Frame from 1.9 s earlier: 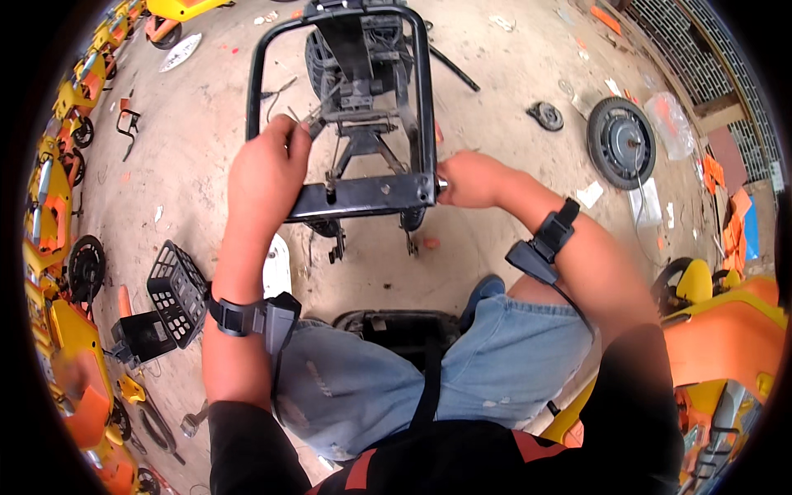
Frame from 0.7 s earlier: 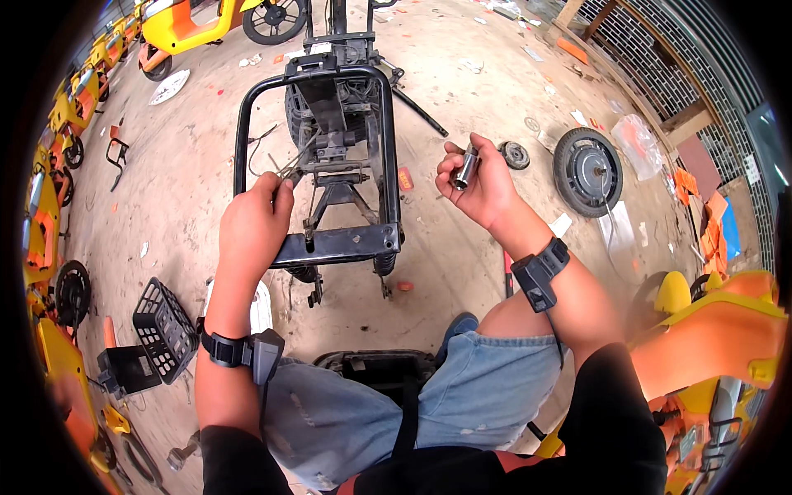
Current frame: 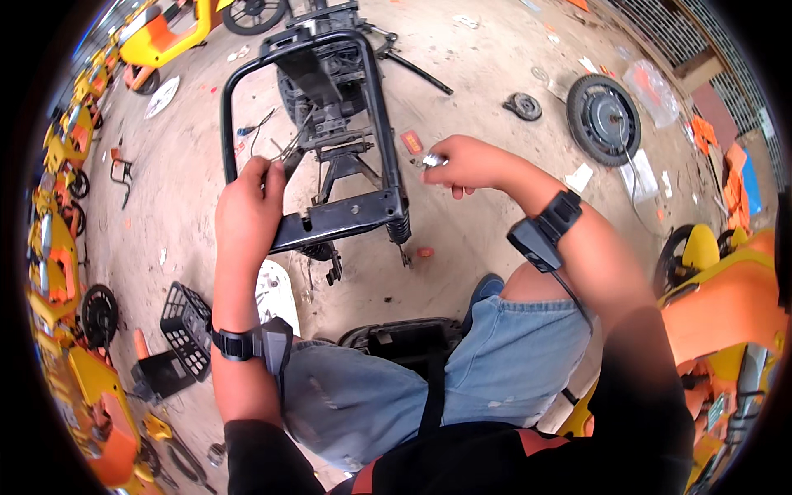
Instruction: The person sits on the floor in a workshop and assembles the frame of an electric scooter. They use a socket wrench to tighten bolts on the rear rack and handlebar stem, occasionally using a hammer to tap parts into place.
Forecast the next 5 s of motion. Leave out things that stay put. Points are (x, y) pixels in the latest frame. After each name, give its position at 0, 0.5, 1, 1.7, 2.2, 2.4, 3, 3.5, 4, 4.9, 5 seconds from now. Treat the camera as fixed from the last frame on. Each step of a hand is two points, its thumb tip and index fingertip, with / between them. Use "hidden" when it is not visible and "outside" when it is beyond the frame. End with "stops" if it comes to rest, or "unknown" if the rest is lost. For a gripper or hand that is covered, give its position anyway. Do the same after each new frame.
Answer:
silver socket wrench: (433, 161) (407, 202) (411, 197) (410, 198) (411, 201) (412, 202) (412, 200) (423, 194) (433, 188) stops
right hand: (425, 180)/(437, 182) (415, 219)/(423, 204) (410, 218)/(416, 208) (414, 220)/(415, 214) (413, 217)/(402, 210) (416, 211)/(407, 209) (418, 206)/(419, 204) (425, 202)/(426, 196) (430, 210)/(420, 198) (425, 217)/(437, 213) (423, 215)/(436, 211)

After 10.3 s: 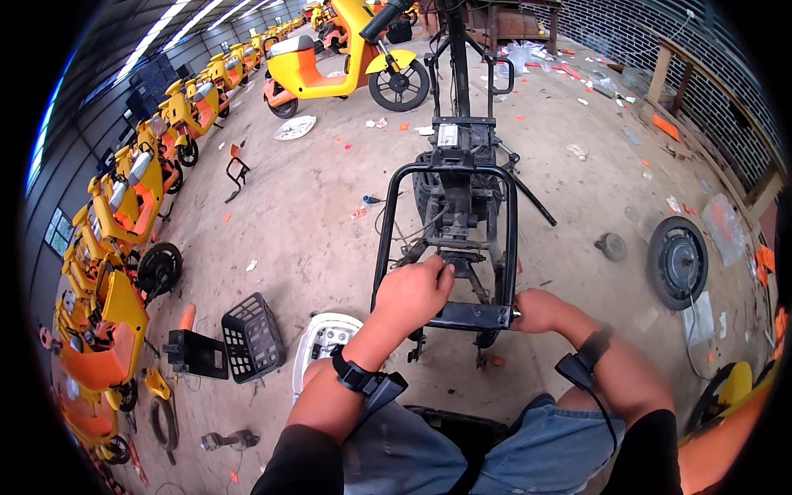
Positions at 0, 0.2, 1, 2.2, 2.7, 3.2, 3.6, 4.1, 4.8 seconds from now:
right hand: (512, 326)/(513, 316) (510, 329)/(508, 315) (506, 332)/(515, 328) (516, 332)/(525, 330) (512, 329)/(526, 328) (508, 328)/(519, 328) stops

